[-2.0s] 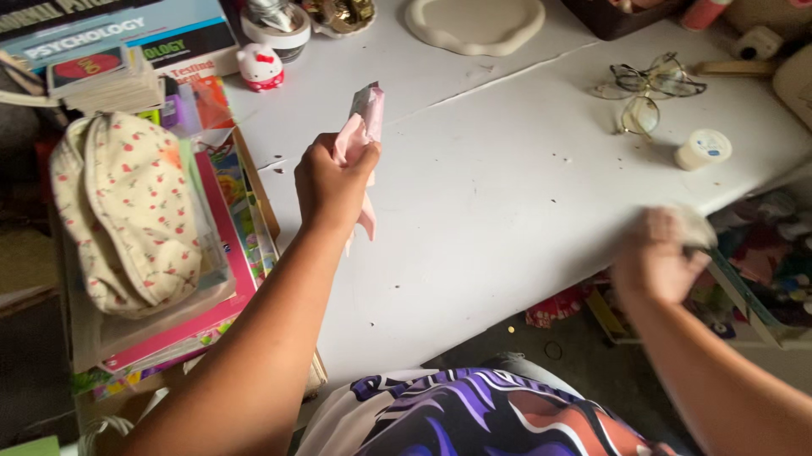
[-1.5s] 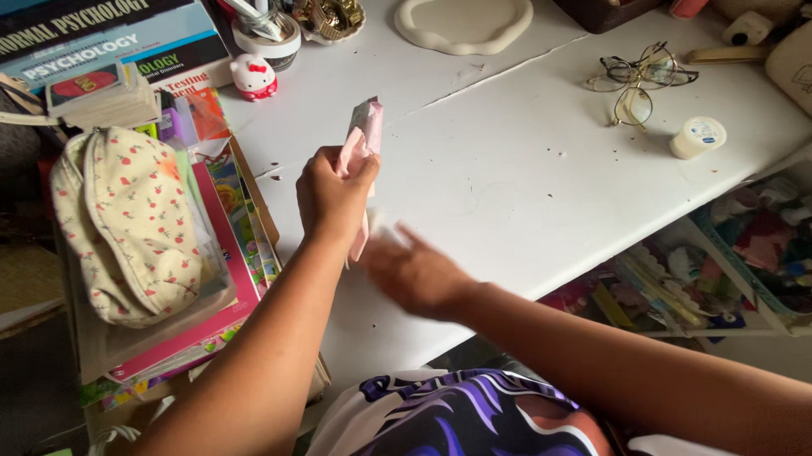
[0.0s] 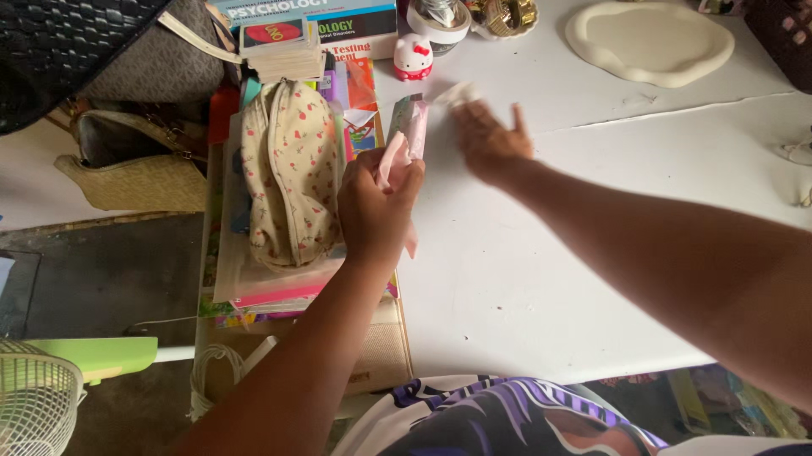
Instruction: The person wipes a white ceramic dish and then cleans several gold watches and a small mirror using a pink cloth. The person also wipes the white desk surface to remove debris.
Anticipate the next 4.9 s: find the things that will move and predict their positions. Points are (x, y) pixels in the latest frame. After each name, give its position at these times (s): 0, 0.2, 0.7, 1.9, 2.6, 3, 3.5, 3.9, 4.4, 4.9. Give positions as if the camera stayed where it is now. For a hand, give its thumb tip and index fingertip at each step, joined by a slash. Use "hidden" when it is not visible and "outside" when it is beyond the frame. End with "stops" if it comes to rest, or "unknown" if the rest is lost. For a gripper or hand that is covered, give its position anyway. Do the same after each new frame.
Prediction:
pink cloth: (397, 171) (401, 168) (456, 166) (516, 176) (542, 219) (421, 263) (432, 238) stops
pink and teal wet wipe packet: (410, 123) (415, 123) (472, 124) (509, 126) (569, 180) (569, 201) (567, 216) (562, 232) (568, 232) (568, 217)
white wet wipe: (454, 96) (583, 85) (673, 173) (701, 126) (586, 273) stops
left hand: (417, 165)/(396, 153) (423, 163)/(402, 154) (475, 161)/(451, 156) (522, 156)/(490, 156) (546, 210)/(515, 185) (427, 208)/(406, 202) (559, 212)/(559, 231) (561, 209)/(563, 230) (572, 216)/(561, 229) (562, 203)/(556, 210)
right hand: (464, 142)/(459, 106) (574, 125)/(578, 90) (659, 219)/(648, 181) (696, 162)/(669, 145) (588, 170)/(554, 171) (612, 174)/(576, 172) (588, 212)/(601, 171) (573, 227)/(566, 220) (589, 215)/(573, 220) (585, 220)/(581, 197)

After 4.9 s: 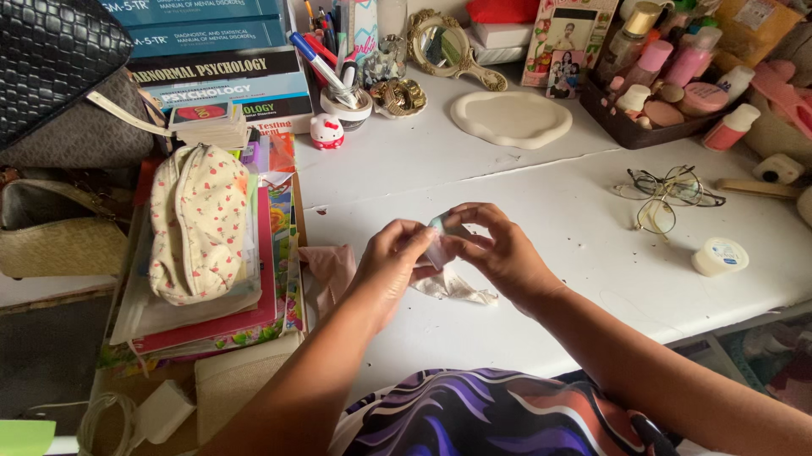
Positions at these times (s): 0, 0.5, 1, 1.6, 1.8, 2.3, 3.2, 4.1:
pink and teal wet wipe packet: (440, 243) (442, 234) (432, 233) (447, 235) (447, 238) (437, 260) (446, 246) (417, 269)
left hand: (432, 232)/(433, 240) (426, 234)/(430, 235) (431, 227)/(431, 234) (438, 239)/(440, 238) (441, 239)/(440, 240) (417, 225)/(416, 238) (426, 207)/(432, 237) (426, 237)/(412, 249)
right hand: (450, 243)/(449, 227) (447, 244)/(456, 212) (446, 244)/(446, 230) (465, 223)/(465, 216) (465, 235)/(465, 229) (448, 256)/(441, 244) (451, 247)/(455, 241) (538, 195)/(516, 194)

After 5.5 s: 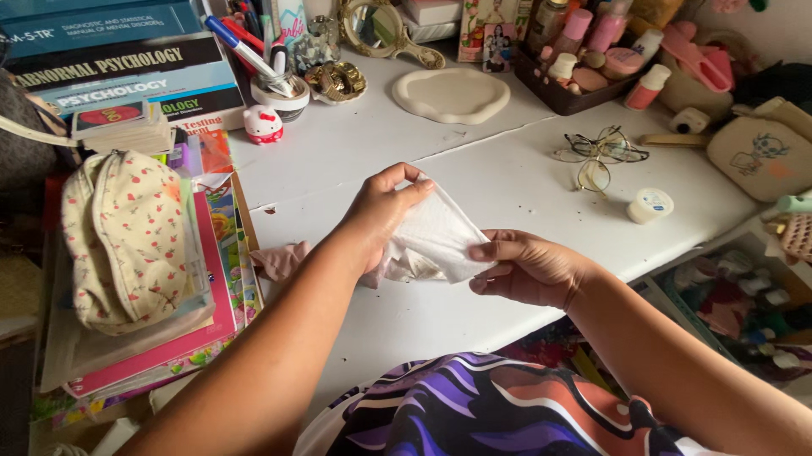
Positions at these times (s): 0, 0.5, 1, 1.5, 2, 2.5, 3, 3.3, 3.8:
white wet wipe: (438, 233) (451, 254) (487, 180) (635, 252) (737, 176) (672, 165) (572, 222) (639, 208) (588, 207)
small white jar with blue label: (650, 205) (650, 205) (650, 205) (650, 205) (650, 205) (625, 168) (596, 157) (572, 150) (553, 161)
left hand: (434, 185)/(432, 191) (443, 215)/(436, 218) (499, 185)/(489, 187) (724, 206)/(693, 215) (648, 221)/(642, 159) (634, 184)/(631, 149) (607, 171)/(596, 136) (586, 162)/(573, 129) (567, 172)/(547, 142)
right hand: (472, 251)/(455, 251) (496, 279)/(486, 280) (579, 237)/(560, 217) (661, 186)/(638, 184) (775, 148)/(740, 150) (654, 174)/(679, 151) (588, 248)/(569, 221) (675, 194)/(649, 197) (588, 235)/(587, 199)

